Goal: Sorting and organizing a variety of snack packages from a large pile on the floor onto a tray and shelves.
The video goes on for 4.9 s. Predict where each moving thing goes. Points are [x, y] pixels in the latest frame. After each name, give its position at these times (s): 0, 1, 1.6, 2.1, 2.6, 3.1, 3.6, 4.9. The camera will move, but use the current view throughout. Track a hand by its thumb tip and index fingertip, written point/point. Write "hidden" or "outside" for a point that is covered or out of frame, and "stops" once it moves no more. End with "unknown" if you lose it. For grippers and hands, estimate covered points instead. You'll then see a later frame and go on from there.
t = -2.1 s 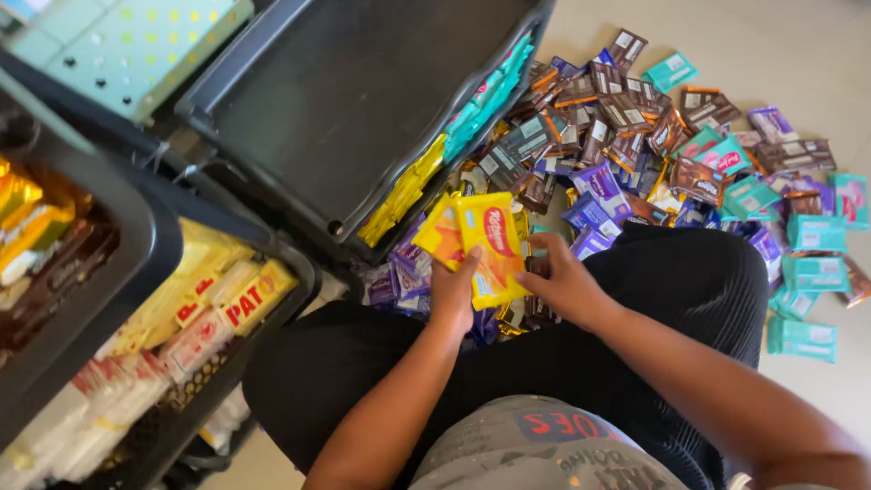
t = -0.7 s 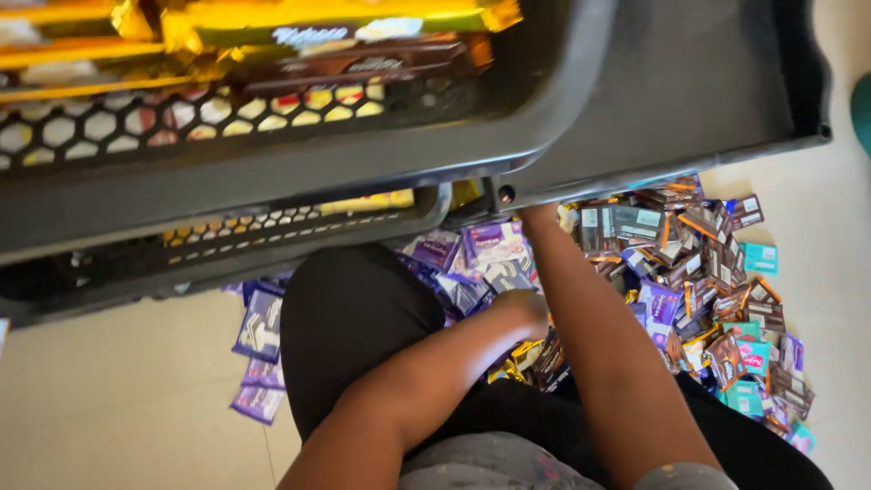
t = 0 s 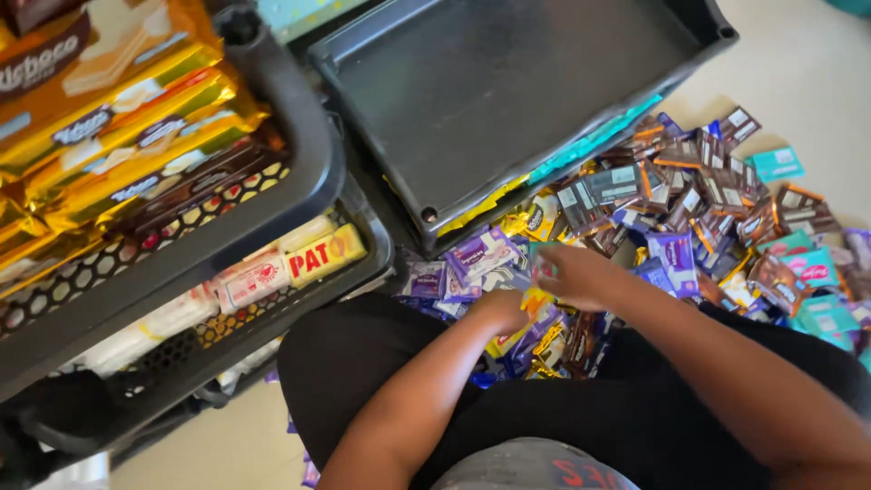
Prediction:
yellow Richeese wafer packet: [535, 302] [483, 229] [498, 292] [502, 313] [612, 272] stops
purple and white wafer packet: hidden hidden hidden hidden hidden hidden [593, 280] [392, 43]
left hand: [525, 316]/[519, 306] [461, 223]/[455, 217] [476, 290]/[476, 278] [483, 310]/[479, 298] [489, 296]/[488, 285] [493, 349]/[496, 343] [575, 273]/[586, 250] [399, 79]/[391, 70]
right hand: [537, 285]/[537, 262] [613, 353]/[609, 325] [685, 296]/[686, 275] [665, 305]/[669, 283] [658, 312]/[659, 287] [638, 309]/[635, 283] [599, 274]/[579, 263] [408, 78]/[419, 49]

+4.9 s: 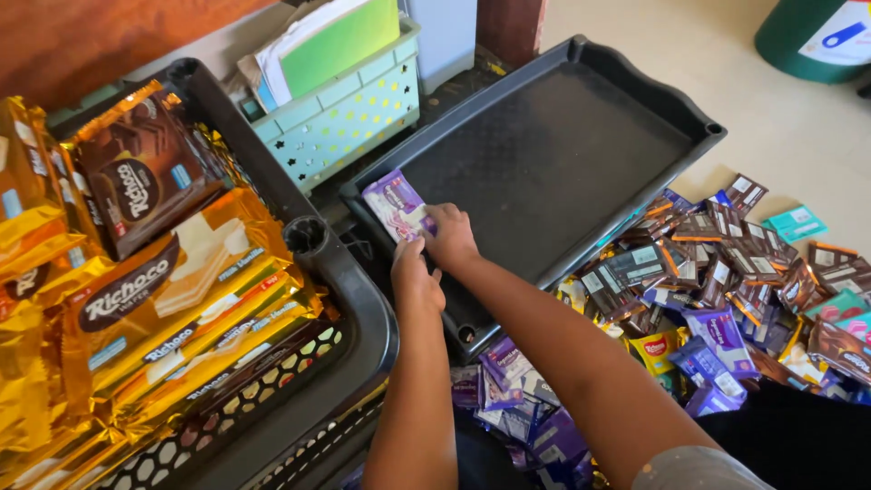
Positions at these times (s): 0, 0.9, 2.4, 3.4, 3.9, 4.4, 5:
purple and white wafer packet: [399, 207] [382, 237] [382, 237] [380, 223] [379, 224] [371, 249] [371, 249]
purple and white wafer packet: hidden hidden [498, 256] [416, 195] [422, 203] [402, 214] [402, 214]
purple and white wafer packet: hidden hidden [503, 350] [503, 350] [503, 350] [503, 350] [504, 368]
left hand: [419, 239]/[407, 231] [562, 321]/[556, 310] [501, 256]/[487, 240] [426, 247]/[406, 243] [414, 235]/[396, 231] [495, 278]/[489, 268] [495, 284]/[493, 273]
right hand: [423, 233]/[426, 209] [575, 318]/[572, 316] [542, 306]/[532, 271] [435, 200]/[440, 181] [428, 207]/[444, 182] [570, 289]/[566, 288] [519, 359]/[531, 341]

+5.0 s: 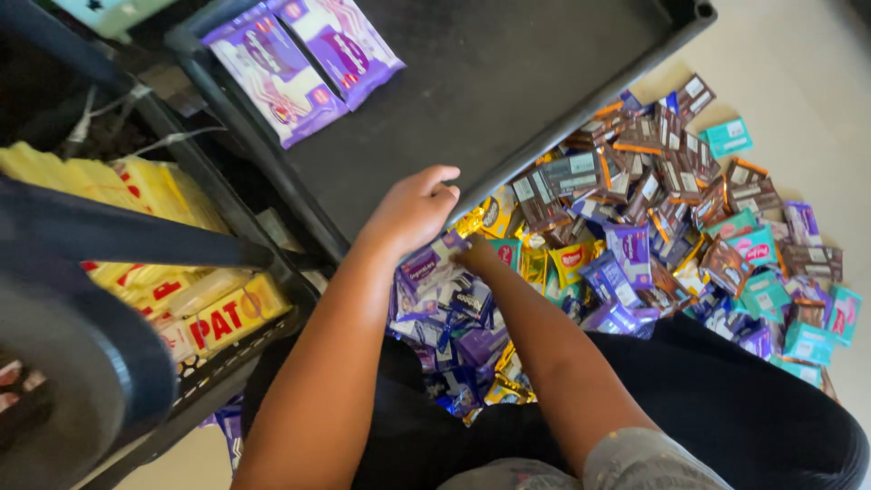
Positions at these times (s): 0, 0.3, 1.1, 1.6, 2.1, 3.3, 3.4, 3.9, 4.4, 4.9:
purple and white wafer packet: [433, 264] [468, 271] outside outside hidden hidden hidden hidden [407, 17] [407, 17]
purple and white wafer packet: hidden [406, 285] [406, 285] [406, 285] [406, 285] hidden hidden [421, 304] [585, 230] [536, 279]
purple and white wafer packet: hidden hidden hidden hidden hidden hidden hidden hidden [635, 235] [578, 248]
left hand: [454, 190]/[453, 173] [438, 182]/[438, 164] [340, 129]/[311, 118] [333, 125]/[304, 116] [344, 128]/[324, 114] [507, 248]/[497, 226] [506, 246]/[496, 224] [497, 245]/[491, 225] [495, 241]/[495, 231] [517, 240]/[511, 204]
right hand: [451, 258]/[467, 241] [489, 276]/[480, 257] [432, 24]/[449, 17] [393, 34]/outside [404, 106]/[421, 88] [399, 296]/[413, 274] [408, 305]/[423, 283] [422, 321]/[440, 304] [605, 256]/[619, 256] [561, 302]/[566, 286]

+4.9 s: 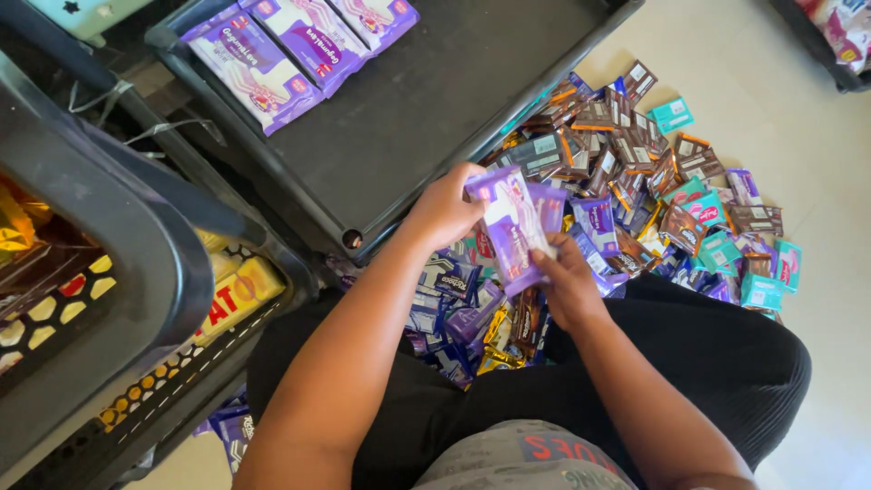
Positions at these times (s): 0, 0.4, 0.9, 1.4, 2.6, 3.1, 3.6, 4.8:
purple and white wafer packet: [512, 229] [513, 221] [355, 152] [320, 157] [301, 178] stops
purple and white wafer packet: [547, 207] [528, 208] [502, 209] [475, 210] [475, 210] [480, 229] [472, 225] [364, 158]
left hand: [491, 199]/[482, 171] [494, 196]/[490, 173] [338, 135]/[307, 123] [391, 150]/[373, 131] [465, 236]/[460, 207] [456, 225]/[449, 204] [453, 221]/[447, 200] [395, 166]/[385, 156]
right hand: [537, 253]/[541, 240] [532, 244]/[535, 231] [396, 163]/[397, 138] [378, 183]/[388, 166] [461, 239]/[464, 227] [479, 258]/[496, 257] [479, 251]/[477, 254] [394, 239]/[393, 209]

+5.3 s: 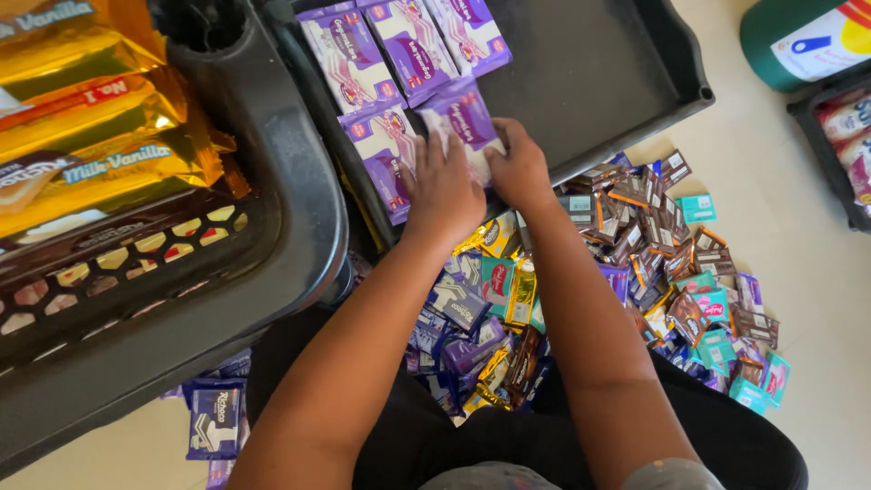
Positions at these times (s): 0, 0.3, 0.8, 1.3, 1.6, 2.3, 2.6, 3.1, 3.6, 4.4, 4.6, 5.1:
purple and white wafer packet: [464, 128] [448, 118] [466, 135] stops
purple and white wafer packet: hidden hidden hidden hidden hidden hidden [465, 296] [523, 278] [567, 129] [525, 104] [535, 105] [520, 97]
left hand: [469, 176]/[447, 125] [477, 190]/[451, 149] [468, 271]/[464, 269] [378, 317]/[373, 323] [372, 319]/[364, 318] [399, 300]/[375, 309] [461, 290]/[454, 291] [501, 274]/[505, 268] [548, 196]/[551, 173] [513, 169]/[485, 127] [522, 175]/[475, 140] [514, 164]/[466, 127]
right hand: [488, 148]/[494, 121] [464, 146]/[477, 121] [482, 185]/[487, 172] [431, 320]/[433, 304] [412, 374]/[405, 352] [427, 355]/[429, 350] [469, 340]/[478, 320] [543, 312]/[559, 290] [580, 167]/[596, 145] [543, 147]/[549, 131] [548, 143]/[555, 122] [530, 137]/[535, 129]

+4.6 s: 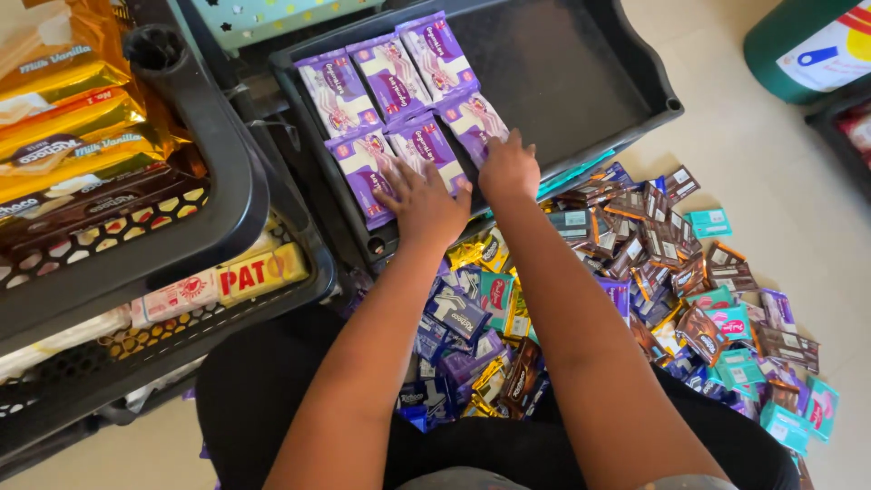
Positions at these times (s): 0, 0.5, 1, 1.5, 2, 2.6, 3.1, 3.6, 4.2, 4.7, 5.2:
purple and white wafer packet: hidden hidden hidden [380, 303] [370, 321] [382, 310] [452, 325] [504, 282] [429, 163] [338, 79] [323, 81]
left hand: [465, 185]/[424, 163] [458, 178]/[416, 153] [451, 228]/[454, 192] [380, 323]/[376, 322] [372, 318]/[371, 321] [392, 324]/[387, 332] [446, 338]/[437, 337] [484, 308]/[481, 295] [423, 195]/[419, 185] [377, 139]/[333, 110] [377, 125]/[331, 108]
right hand: [494, 156]/[497, 138] [478, 154]/[484, 147] [465, 205]/[470, 176] [422, 297]/[425, 284] [388, 297]/[393, 293] [399, 328]/[407, 317] [470, 345]/[476, 343] [517, 326]/[519, 298] [459, 186]/[465, 173] [375, 98]/[382, 91] [352, 89]/[361, 81]

